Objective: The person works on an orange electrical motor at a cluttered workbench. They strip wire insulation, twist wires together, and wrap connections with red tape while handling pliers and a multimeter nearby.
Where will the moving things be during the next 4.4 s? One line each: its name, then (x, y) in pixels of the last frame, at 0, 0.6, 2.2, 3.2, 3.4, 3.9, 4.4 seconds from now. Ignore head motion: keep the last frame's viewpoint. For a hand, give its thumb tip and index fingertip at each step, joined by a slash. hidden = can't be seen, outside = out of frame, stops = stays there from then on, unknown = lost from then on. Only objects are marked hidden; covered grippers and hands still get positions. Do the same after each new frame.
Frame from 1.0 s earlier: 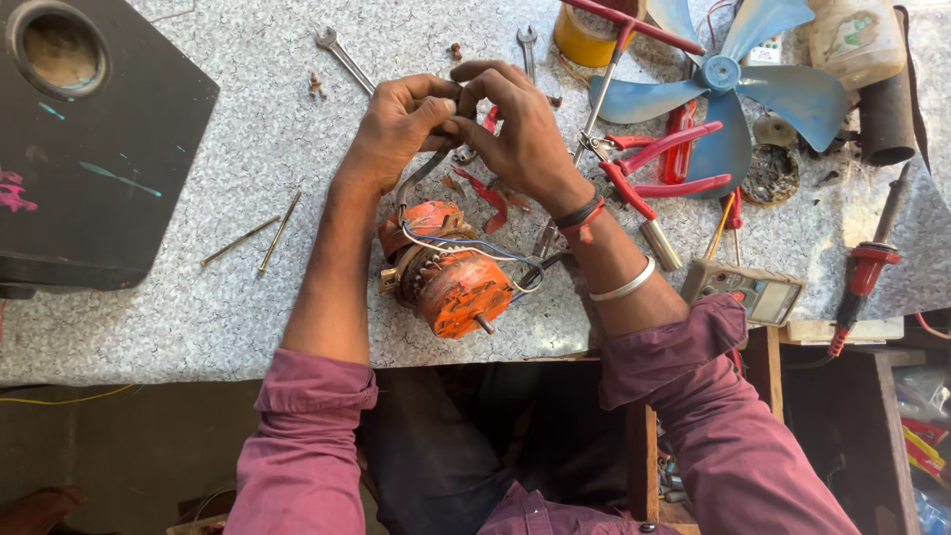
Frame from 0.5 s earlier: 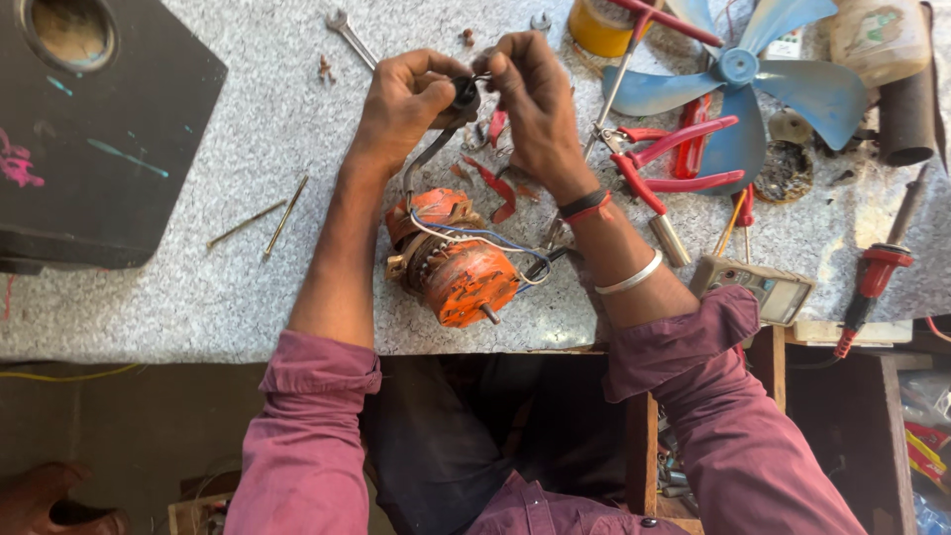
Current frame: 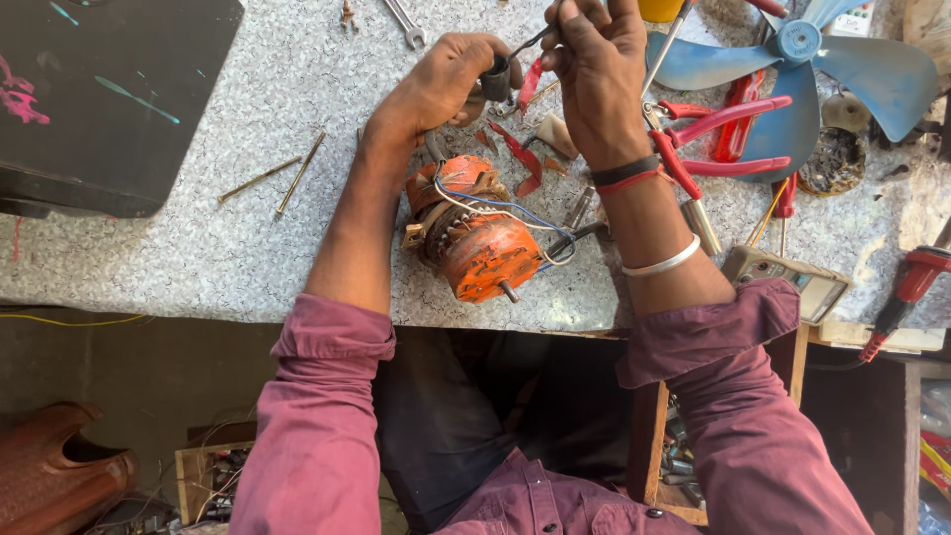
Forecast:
orange electric motor with wires: (473, 232) (473, 232) (473, 232) (472, 209) stops
black cable sleeve: (434, 144) (436, 143) (475, 89) (538, 60) (543, 58) (576, 59) outside
small black cylindrical cap: (496, 80) (480, 56) hidden (529, 70) stops
left hand: (497, 49)/(515, 83) (446, 2)/(499, 4) unknown
right hand: (567, 10)/outside (470, 84)/(487, 38) (490, 67)/(482, 64) (613, 2)/(588, 46) outside/(598, 32) outside/(631, 10) (552, 15)/(524, 69)

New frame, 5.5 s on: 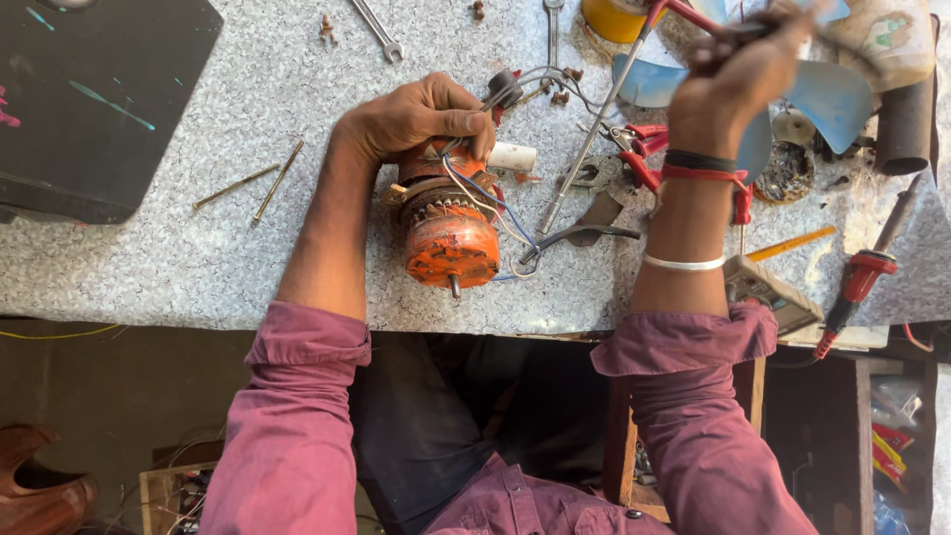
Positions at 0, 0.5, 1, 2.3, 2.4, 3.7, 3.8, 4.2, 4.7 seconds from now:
black cable sleeve: (773, 25) (520, 41) hidden hidden hidden hidden hidden hidden hidden
left hand: (477, 128)/(476, 158) (415, 2)/(440, 41) (463, 57)/(466, 71) unknown
right hand: (803, 6)/(756, 24) (519, 57)/(531, 46) (471, 146)/(477, 126) (468, 150)/(471, 137) (469, 149)/(469, 131) (464, 142)/(474, 137) (472, 140)/(477, 122) (471, 181)/(506, 168) (478, 160)/(493, 151)

